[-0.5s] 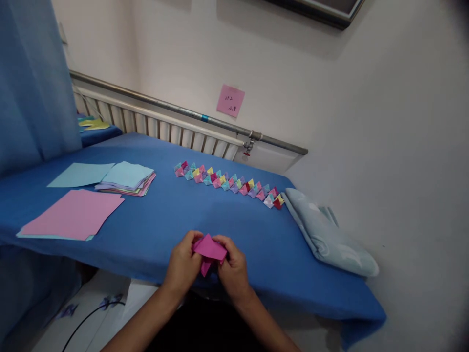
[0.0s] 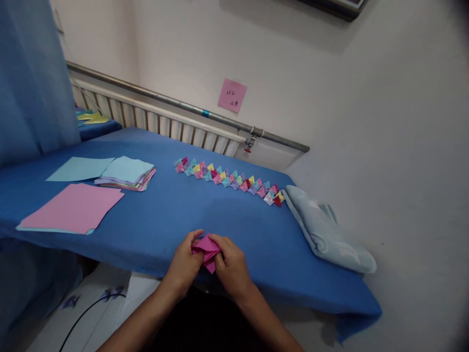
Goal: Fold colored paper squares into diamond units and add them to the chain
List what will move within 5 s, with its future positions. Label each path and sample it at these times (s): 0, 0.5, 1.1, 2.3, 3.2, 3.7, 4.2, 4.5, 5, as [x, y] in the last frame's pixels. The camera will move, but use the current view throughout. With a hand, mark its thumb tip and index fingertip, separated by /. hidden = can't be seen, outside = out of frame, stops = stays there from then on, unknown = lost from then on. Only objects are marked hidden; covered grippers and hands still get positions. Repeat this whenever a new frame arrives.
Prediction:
magenta origami paper: [207, 250] [206, 257] [205, 270] [206, 250] stops
left hand: [207, 250]/[204, 231] [202, 240]/[203, 234] [209, 259]/[208, 242] [196, 241]/[192, 254] [200, 262]/[206, 253] [203, 259]/[204, 252] [201, 254]/[204, 251] [200, 252]/[202, 250] [196, 245]/[193, 246]
right hand: [218, 250]/[206, 235] [216, 254]/[204, 239] [213, 257]/[209, 256] [220, 245]/[217, 243] [213, 265]/[212, 251] [212, 260]/[212, 250] [212, 259]/[212, 250] [217, 250]/[213, 248] [218, 245]/[219, 249]

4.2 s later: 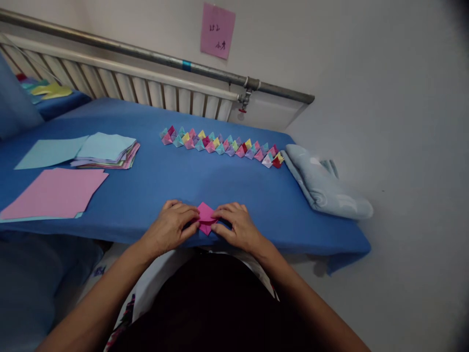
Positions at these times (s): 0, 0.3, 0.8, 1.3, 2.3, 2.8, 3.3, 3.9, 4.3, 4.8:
left hand: [199, 222]/[202, 219] [197, 221]/[200, 219] [193, 215]/[190, 216] [192, 212]/[189, 217] [190, 215]/[205, 213] [194, 221]/[205, 217] [184, 225]/[197, 219] [191, 224]/[196, 218] [193, 217]/[193, 218] [194, 213]/[190, 216]
right hand: [211, 226]/[210, 217] [215, 217]/[211, 216] [216, 213]/[217, 216] [217, 211]/[219, 217] [219, 213]/[220, 214] [208, 212]/[204, 213] [211, 226]/[202, 225] [207, 218]/[199, 220] [205, 216]/[203, 220] [205, 213]/[207, 219]

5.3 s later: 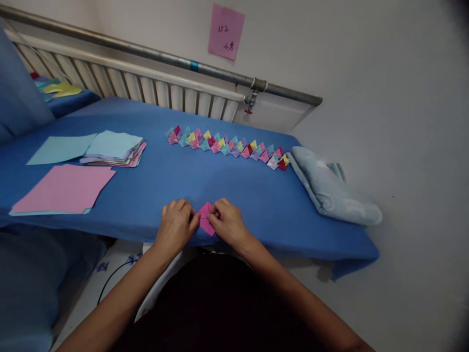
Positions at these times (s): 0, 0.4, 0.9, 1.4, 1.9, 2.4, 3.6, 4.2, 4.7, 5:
magenta origami paper: [207, 218] [207, 219] [208, 220] [208, 220] [209, 221] [212, 221] [214, 208] [211, 220] stops
left hand: [198, 213]/[194, 217] [197, 213]/[193, 214] [199, 218]/[208, 214] [199, 219]/[208, 213] [198, 225]/[208, 217] [209, 210]/[212, 212] [213, 207]/[206, 201] [203, 223]/[207, 223] [201, 227]/[207, 223] [200, 222]/[200, 222]
right hand: [212, 213]/[213, 217] [212, 213]/[213, 217] [212, 213]/[208, 215] [213, 219]/[204, 208] [212, 216]/[204, 204] [237, 205]/[232, 198] [215, 211]/[211, 213] [217, 223]/[212, 218] [222, 228]/[216, 224] [223, 222]/[221, 224]

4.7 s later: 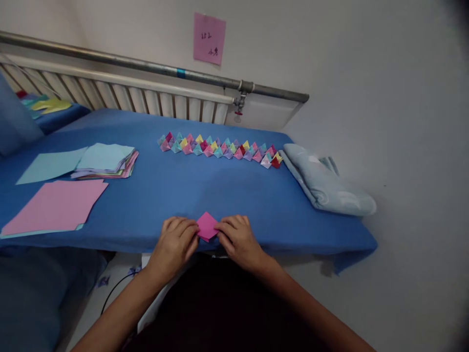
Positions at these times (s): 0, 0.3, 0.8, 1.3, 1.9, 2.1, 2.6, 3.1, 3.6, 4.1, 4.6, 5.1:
left hand: [197, 233]/[202, 229] [196, 227]/[196, 228] [196, 220]/[193, 225] [197, 220]/[191, 225] [197, 220]/[190, 227] [197, 219]/[190, 225] [199, 233]/[212, 228] [200, 236]/[211, 232] [197, 239]/[211, 230] [192, 243]/[210, 227] [203, 230]/[207, 227] [208, 223]/[204, 226]
right hand: [218, 232]/[212, 229] [220, 225]/[218, 228] [218, 222]/[221, 228] [218, 222]/[222, 228] [217, 222]/[222, 227] [217, 222]/[222, 227] [218, 221]/[223, 226] [205, 235]/[198, 222] [208, 242]/[204, 221] [214, 246]/[207, 226] [214, 233]/[207, 224] [225, 221]/[219, 214]

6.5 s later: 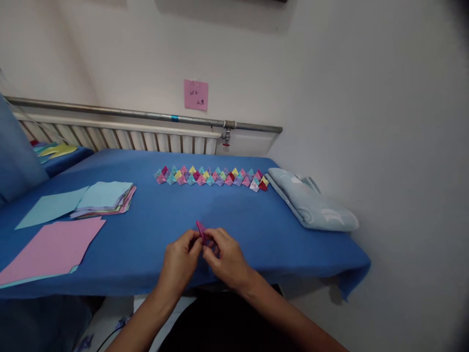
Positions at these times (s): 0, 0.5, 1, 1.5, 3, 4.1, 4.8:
magenta origami paper: [203, 236] [202, 233] [198, 226] [200, 227] [200, 242] [201, 252] [193, 259]
left hand: [201, 238]/[206, 240] [200, 238]/[203, 241] [201, 227]/[199, 227] [197, 231]/[198, 230] [198, 240]/[196, 237] [200, 248]/[198, 261] [195, 241]/[187, 256]
right hand: [206, 246]/[200, 235] [207, 238]/[200, 235] [206, 230]/[200, 232] [205, 230]/[200, 232] [209, 241]/[199, 238] [202, 236]/[200, 243] [202, 251]/[206, 258]

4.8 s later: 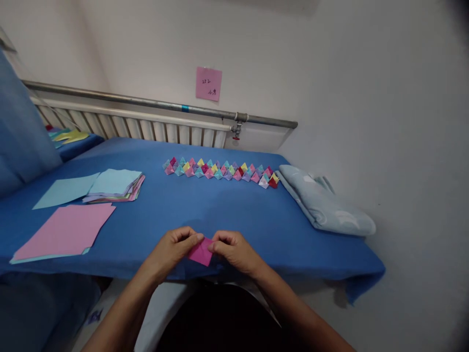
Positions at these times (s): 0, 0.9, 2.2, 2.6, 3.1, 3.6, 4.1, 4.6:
magenta origami paper: [202, 251] [197, 242] [205, 252] [204, 255] [205, 253] stops
left hand: [205, 234]/[196, 248] [193, 227]/[188, 244] [205, 240]/[198, 248] [201, 242]/[199, 249] [202, 241]/[204, 241] [197, 259]/[202, 253] [198, 257]/[202, 251] [197, 255]/[200, 251]
right hand: [210, 244]/[214, 252] [206, 253]/[210, 261] [212, 249]/[209, 235] [210, 248]/[205, 247] [213, 251]/[205, 251] [211, 257]/[204, 250] [210, 257]/[207, 251] [213, 251]/[209, 252]

